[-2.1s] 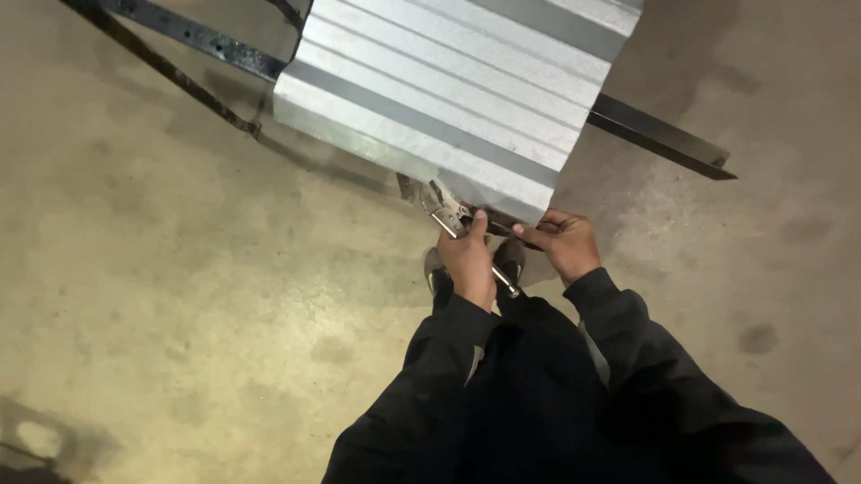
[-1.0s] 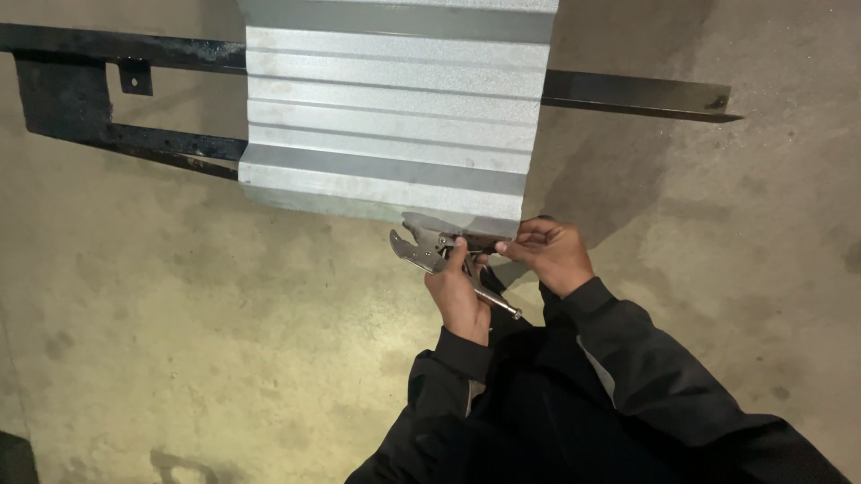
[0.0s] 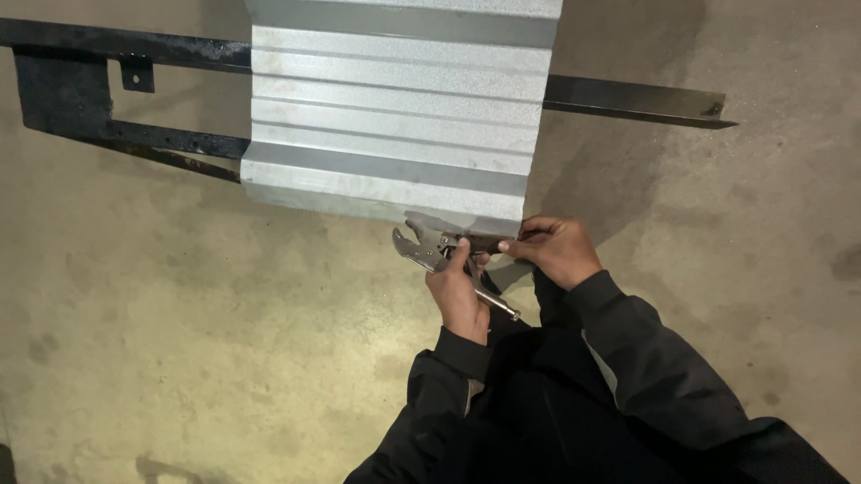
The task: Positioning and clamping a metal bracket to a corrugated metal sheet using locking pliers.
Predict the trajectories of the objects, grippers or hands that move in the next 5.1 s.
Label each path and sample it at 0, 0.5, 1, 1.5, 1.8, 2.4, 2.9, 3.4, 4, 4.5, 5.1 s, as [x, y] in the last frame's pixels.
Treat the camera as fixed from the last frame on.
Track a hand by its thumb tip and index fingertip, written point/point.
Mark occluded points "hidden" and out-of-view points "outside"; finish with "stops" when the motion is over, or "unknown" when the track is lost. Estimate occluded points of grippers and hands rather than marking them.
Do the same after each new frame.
silver locking pliers: [441, 258] [443, 258] [443, 256] [441, 253] [441, 272] [451, 268] [459, 265] [476, 285] [485, 264] stops
left hand: [460, 241]/[448, 245] [464, 240]/[451, 242] [464, 235]/[447, 243] [462, 236]/[453, 237] [465, 263]/[461, 245] [481, 257]/[469, 249] [490, 272]/[485, 256] [492, 307]/[485, 276] [491, 281]/[485, 252] [496, 277]/[492, 247] [494, 279]/[493, 251]

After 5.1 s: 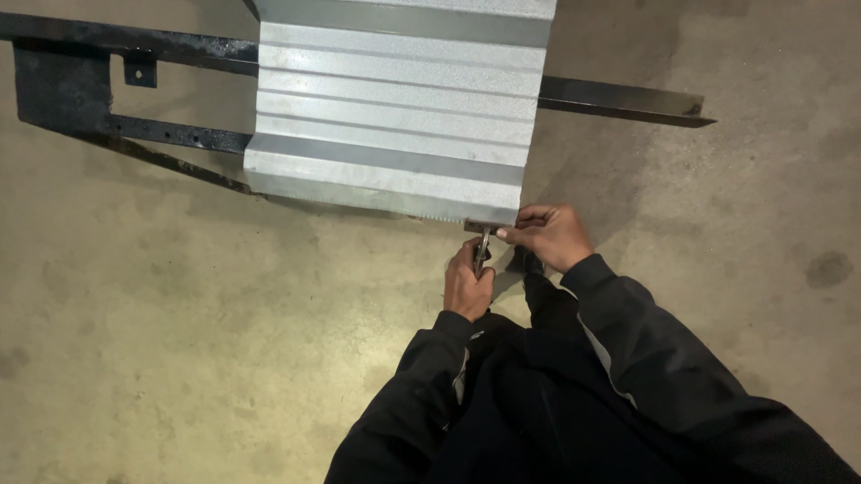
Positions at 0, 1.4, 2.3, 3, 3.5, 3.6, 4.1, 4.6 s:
right hand: [499, 235]/[513, 227] [456, 331]/[469, 283] [485, 305]/[506, 243] [511, 220]/[522, 212] [515, 225]/[519, 210] [517, 224]/[518, 208] [519, 222]/[521, 214] [514, 227]/[528, 184]

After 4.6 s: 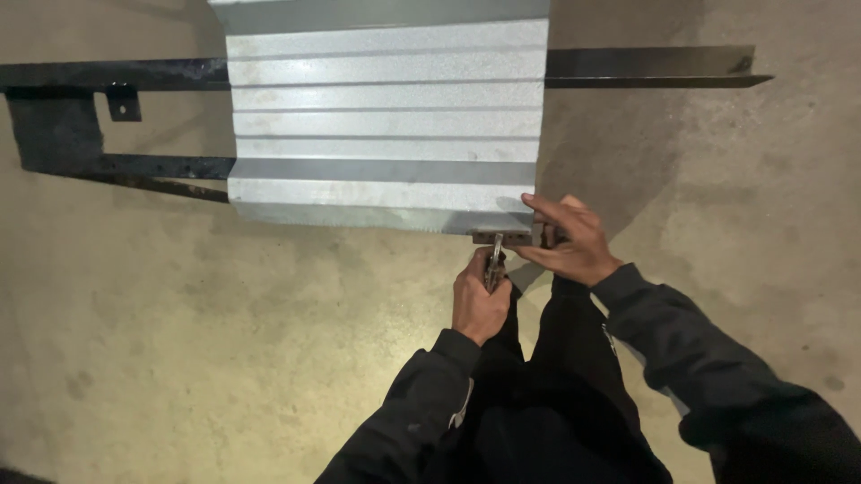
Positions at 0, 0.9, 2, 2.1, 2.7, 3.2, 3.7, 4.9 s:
silver locking pliers: [495, 266] [494, 266] [553, 237] [559, 232] [563, 225] [572, 195] [525, 219] [538, 180]
small rusty metal bracket: [502, 238] [505, 239] [536, 208] [544, 203] [551, 190] [582, 172] [536, 187] [524, 173]
left hand: [500, 280]/[501, 258] [499, 279]/[502, 263] [550, 252]/[545, 232] [551, 247]/[549, 230] [565, 241]/[552, 224] [571, 221]/[559, 211] [527, 242]/[518, 220] [513, 190]/[529, 185]
right hand: [515, 244]/[524, 198] [520, 237]/[523, 199] [520, 222]/[490, 164] [519, 226]/[498, 161] [543, 201]/[543, 182] [584, 151]/[610, 128] [579, 170]/[568, 157] [486, 200]/[503, 161]

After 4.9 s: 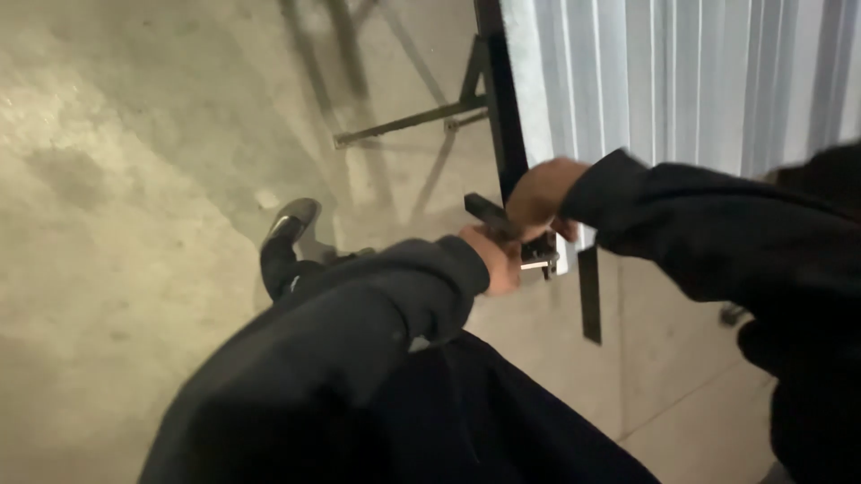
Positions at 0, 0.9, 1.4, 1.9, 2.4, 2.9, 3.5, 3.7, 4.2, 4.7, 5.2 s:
silver locking pliers: [530, 262] [519, 297] [515, 300] [523, 273] [541, 269] [526, 295] [506, 324] [504, 327] [461, 336] [502, 351] [624, 366]
small rusty metal bracket: [548, 259] [525, 289] [518, 292] [537, 277] [587, 295] [630, 350] [631, 367] [635, 357] [601, 407] [675, 276] outside
left hand: [512, 245]/[514, 251] [501, 297]/[493, 293] [499, 297]/[490, 294] [503, 283]/[499, 262] [524, 282]/[525, 253] [517, 312]/[515, 291] [491, 348]/[512, 310] [503, 370]/[526, 324] [442, 363]/[474, 326] [512, 347]/[492, 331] [676, 416]/[668, 347]
right hand: [521, 243]/[557, 243] [526, 280]/[541, 281] [523, 279]/[527, 280] [534, 257]/[552, 260] [605, 304]/[619, 295] [567, 314]/[552, 315] [560, 316]/[552, 312] [574, 312]/[566, 306] [549, 327]/[532, 327] [654, 236]/[633, 263] [610, 392]/[580, 356]

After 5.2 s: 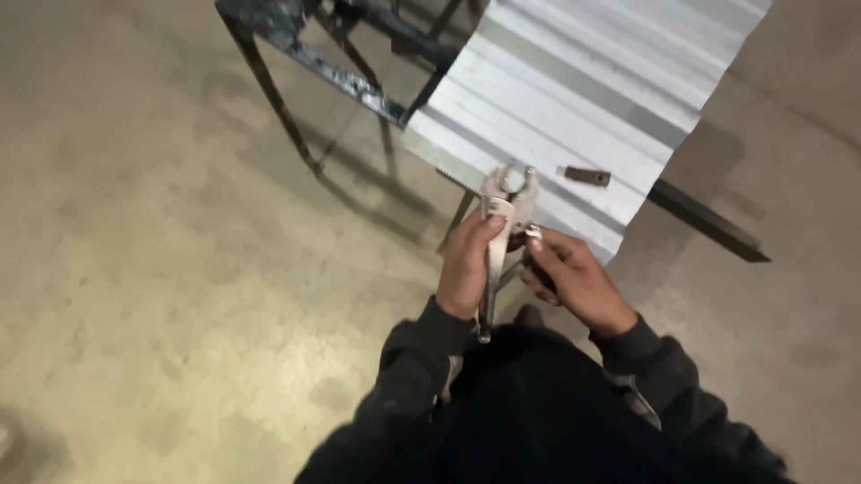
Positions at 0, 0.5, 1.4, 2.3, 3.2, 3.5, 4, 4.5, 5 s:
silver locking pliers: [504, 229] [550, 216] [544, 210] [524, 216] [558, 212] [540, 220] [479, 270] [471, 306] [453, 294]
left hand: [503, 218]/[513, 202] [488, 288]/[486, 301] [475, 301]/[485, 327] [476, 321]/[455, 313] [481, 309]/[458, 288] [452, 268]/[478, 261] [496, 353]/[508, 338] [505, 358]/[511, 339] [484, 369]/[504, 336]
right hand: [531, 253]/[509, 252] [585, 217]/[542, 238] [582, 219]/[534, 244] [563, 220]/[517, 248] [615, 228]/[547, 244] [585, 224]/[524, 249] [533, 289]/[495, 255] [489, 291]/[467, 280] [483, 321]/[474, 304]

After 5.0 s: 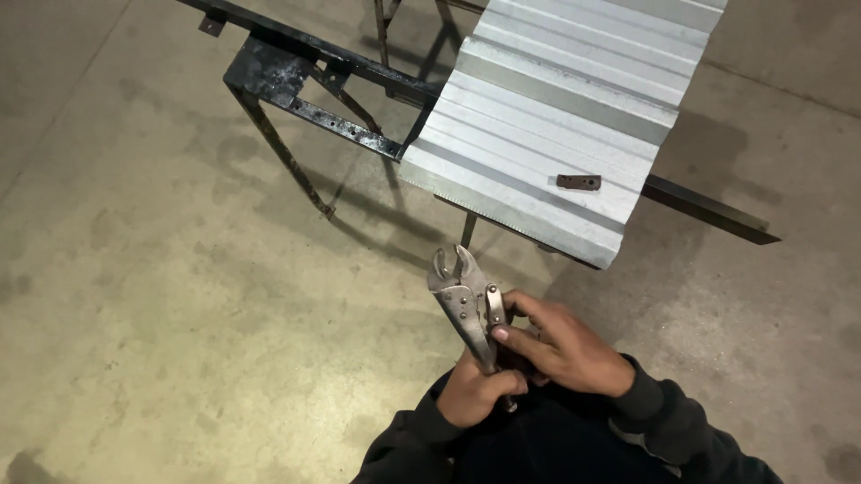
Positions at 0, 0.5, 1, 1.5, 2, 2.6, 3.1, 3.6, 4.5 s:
silver locking pliers: [471, 312] [474, 312] [487, 259] [515, 206] [528, 175] stops
small rusty metal bracket: [579, 181] [579, 181] [573, 202] [587, 218] [639, 276] [642, 288] [642, 259] [636, 253] [624, 250]
left hand: [514, 383]/[530, 348] [492, 398]/[509, 321] [494, 335]/[503, 279] [495, 243]/[497, 194] [572, 282]/[561, 284] [582, 312]/[570, 315] [563, 288]/[562, 289] [569, 281]/[556, 280] [565, 279]/[555, 283]
right hand: [501, 335]/[491, 320] [530, 313]/[510, 288] [572, 221]/[579, 206] [569, 239]/[581, 230] [587, 327]/[597, 309] [610, 332]/[609, 322] [613, 300]/[608, 288] [594, 303]/[595, 290] [584, 295]/[584, 290]

